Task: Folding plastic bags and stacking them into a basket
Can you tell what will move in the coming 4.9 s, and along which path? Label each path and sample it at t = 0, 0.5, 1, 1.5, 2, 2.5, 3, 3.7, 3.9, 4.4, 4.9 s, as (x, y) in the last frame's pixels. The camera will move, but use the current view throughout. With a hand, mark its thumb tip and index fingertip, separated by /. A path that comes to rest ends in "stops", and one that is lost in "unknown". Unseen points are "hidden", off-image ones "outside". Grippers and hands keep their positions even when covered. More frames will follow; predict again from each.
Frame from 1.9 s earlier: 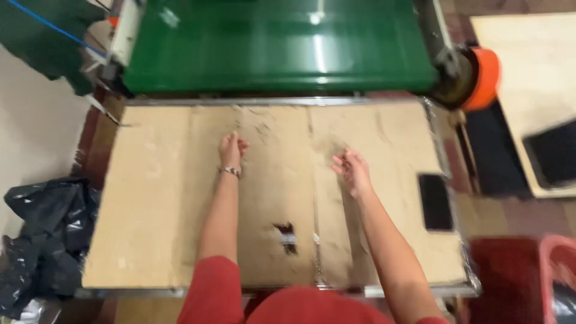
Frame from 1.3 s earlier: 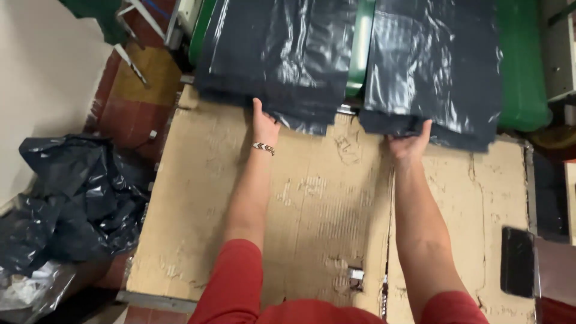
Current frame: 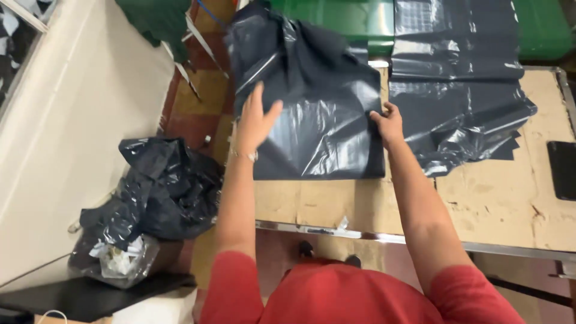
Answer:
black plastic bag bundle: (311, 112) (311, 101) (318, 128) (319, 131) (321, 129) (319, 136) (316, 161) (310, 168) (310, 169) (310, 167) (314, 159)
left hand: (279, 104)/(260, 84) (260, 162)/(256, 167) (288, 162)/(275, 148) (336, 139)/(329, 124) (331, 129)/(330, 122) (268, 110)/(298, 115) (255, 144)/(247, 137) (250, 177)/(256, 166) (251, 174)/(255, 168) (249, 181)/(254, 174) (253, 183)/(256, 170)
right hand: (369, 111)/(385, 103) (375, 150)/(381, 153) (374, 161)/(389, 151) (361, 86)/(377, 83) (353, 81)/(366, 75) (360, 108)/(365, 102) (374, 166)/(368, 153) (383, 172)/(386, 170) (365, 183)/(379, 180) (355, 179)/(358, 174) (384, 165)/(385, 159)

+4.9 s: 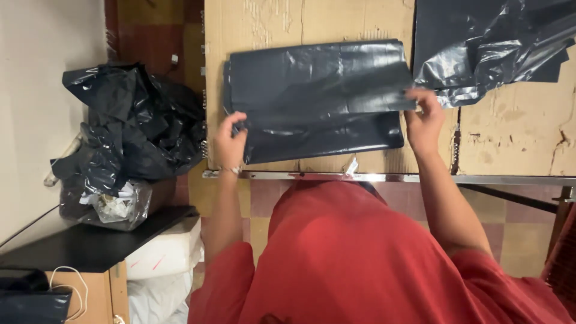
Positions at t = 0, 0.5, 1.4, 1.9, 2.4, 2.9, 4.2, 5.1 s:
black plastic bag bundle: (317, 99) (321, 100) (322, 119) stops
black plastic bag bundle: (491, 43) (491, 43) (491, 43) outside outside (490, 62) (492, 45) (530, 50)
left hand: (243, 132)/(245, 117) (265, 152)/(264, 148) (287, 100)/(281, 94) (417, 43)/(408, 65) (433, 51)/(418, 56) (406, 98)/(390, 96) (418, 8)/outside (443, 8)/(459, 16)
right hand: (404, 101)/(408, 94) (333, 147)/(327, 132) (413, 135)/(410, 133) outside outside (555, 102)/(565, 81) outside outside

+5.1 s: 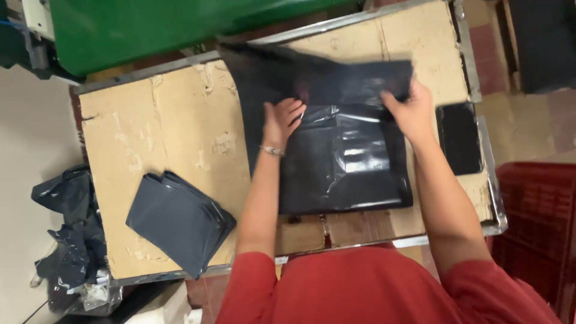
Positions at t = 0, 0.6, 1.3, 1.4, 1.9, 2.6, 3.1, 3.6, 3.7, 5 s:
black plastic bag bundle: (178, 222) (178, 222) (178, 222) (178, 222) (178, 222) (178, 222) (192, 210) (186, 185) stops
black plastic bag bundle: (333, 131) (326, 162) (327, 170) (333, 169) (367, 183) (397, 213) (248, 245) (160, 253) (171, 273) outside
left hand: (265, 101)/(293, 98) (260, 184)/(263, 162) (279, 219)/(270, 209) (278, 211)/(274, 215) (318, 145)/(331, 173) (353, 229)/(349, 219) (125, 222)/(139, 219) (143, 238)/(140, 232) (152, 244)/(153, 234) (168, 168)/(164, 154)
right hand: (387, 95)/(389, 86) (406, 176)/(396, 147) (394, 202)/(390, 193) (347, 210)/(340, 194) (376, 220)/(367, 222) (378, 199)/(382, 187) (261, 240)/(268, 220) (221, 276)/(234, 240) (228, 284)/(236, 235) outside

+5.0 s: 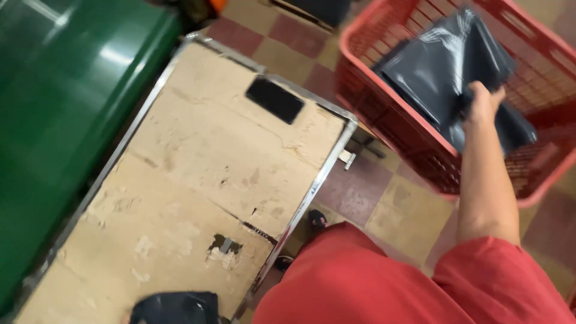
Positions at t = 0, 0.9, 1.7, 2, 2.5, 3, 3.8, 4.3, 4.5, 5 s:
black plastic bag bundle: (177, 310) outside hidden hidden hidden outside stops
black plastic bag bundle: hidden hidden (7, 256) (47, 264) (75, 281) (62, 285) (158, 323) outside outside (125, 303)
black plastic bag bundle: hidden hidden (80, 110) (143, 109) (248, 111) stops
left hand: (126, 307)/(117, 300) outside (112, 277)/(127, 260) (99, 268)/(119, 261) (178, 309)/(185, 301) outside outside outside outside outside
right hand: (468, 83)/(486, 81) (143, 241)/(145, 237) (155, 143)/(169, 144) (156, 137)/(164, 141) (170, 235)/(169, 225) (121, 242)/(134, 223) (222, 242)/(226, 237) (240, 309)/(222, 288) (306, 315)/(306, 310) (137, 207)/(134, 203)

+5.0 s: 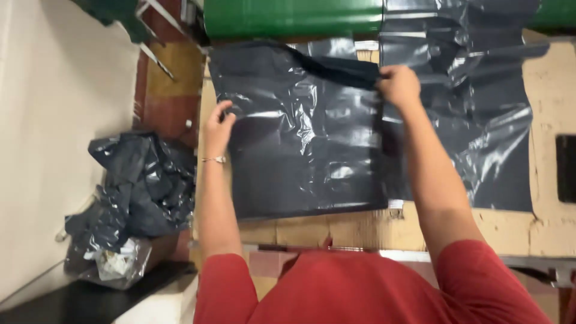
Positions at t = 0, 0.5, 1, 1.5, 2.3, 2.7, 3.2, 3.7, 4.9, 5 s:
black plastic bag bundle: (301, 131) (305, 119) (306, 119) (306, 161) (298, 167) (320, 202) (325, 187) (272, 182) stops
black plastic bag bundle: (464, 103) (464, 103) (464, 103) (464, 103) (464, 103) (464, 103) (464, 103) (464, 103) (409, 165) (408, 174)
left hand: (233, 117)/(230, 103) (296, 121)/(292, 102) (298, 113)/(303, 114) (238, 133)/(239, 132) (275, 216)/(263, 183) (291, 212)/(288, 217) (274, 179)/(269, 185) (331, 141)/(324, 137) (378, 180)/(371, 186) (374, 177)/(370, 177)
right hand: (378, 85)/(379, 81) (348, 65)/(361, 50) (347, 62)/(353, 52) (365, 171)/(368, 170) (323, 154)/(334, 129) (307, 254)/(298, 241) (357, 213)/(351, 216) (518, 150)/(526, 147) (521, 194)/(516, 198) (515, 199)/(514, 202)

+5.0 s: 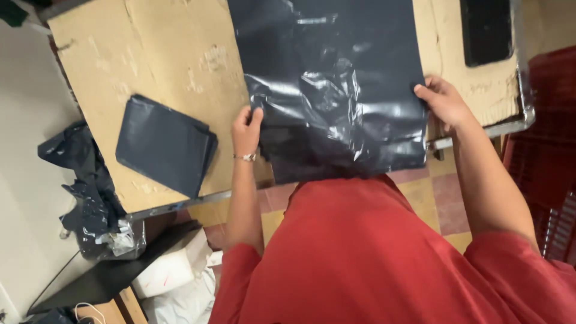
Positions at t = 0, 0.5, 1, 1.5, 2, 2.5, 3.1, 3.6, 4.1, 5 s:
black plastic bag bundle: (333, 86) (338, 125) (353, 91) (315, 21) (313, 21) (318, 25) (329, 66) (326, 68) (326, 72) (371, 86)
left hand: (262, 109)/(260, 110) (258, 167)/(258, 164) (194, 107)/(222, 106) (265, 108)/(254, 105) (297, 91)/(266, 72) (317, 51)/(318, 30) (245, 81)/(254, 70) (270, 138)/(272, 113) (266, 143)/(269, 139) (318, 54)/(329, 84)
right hand: (416, 86)/(418, 89) (444, 143)/(450, 125) unknown

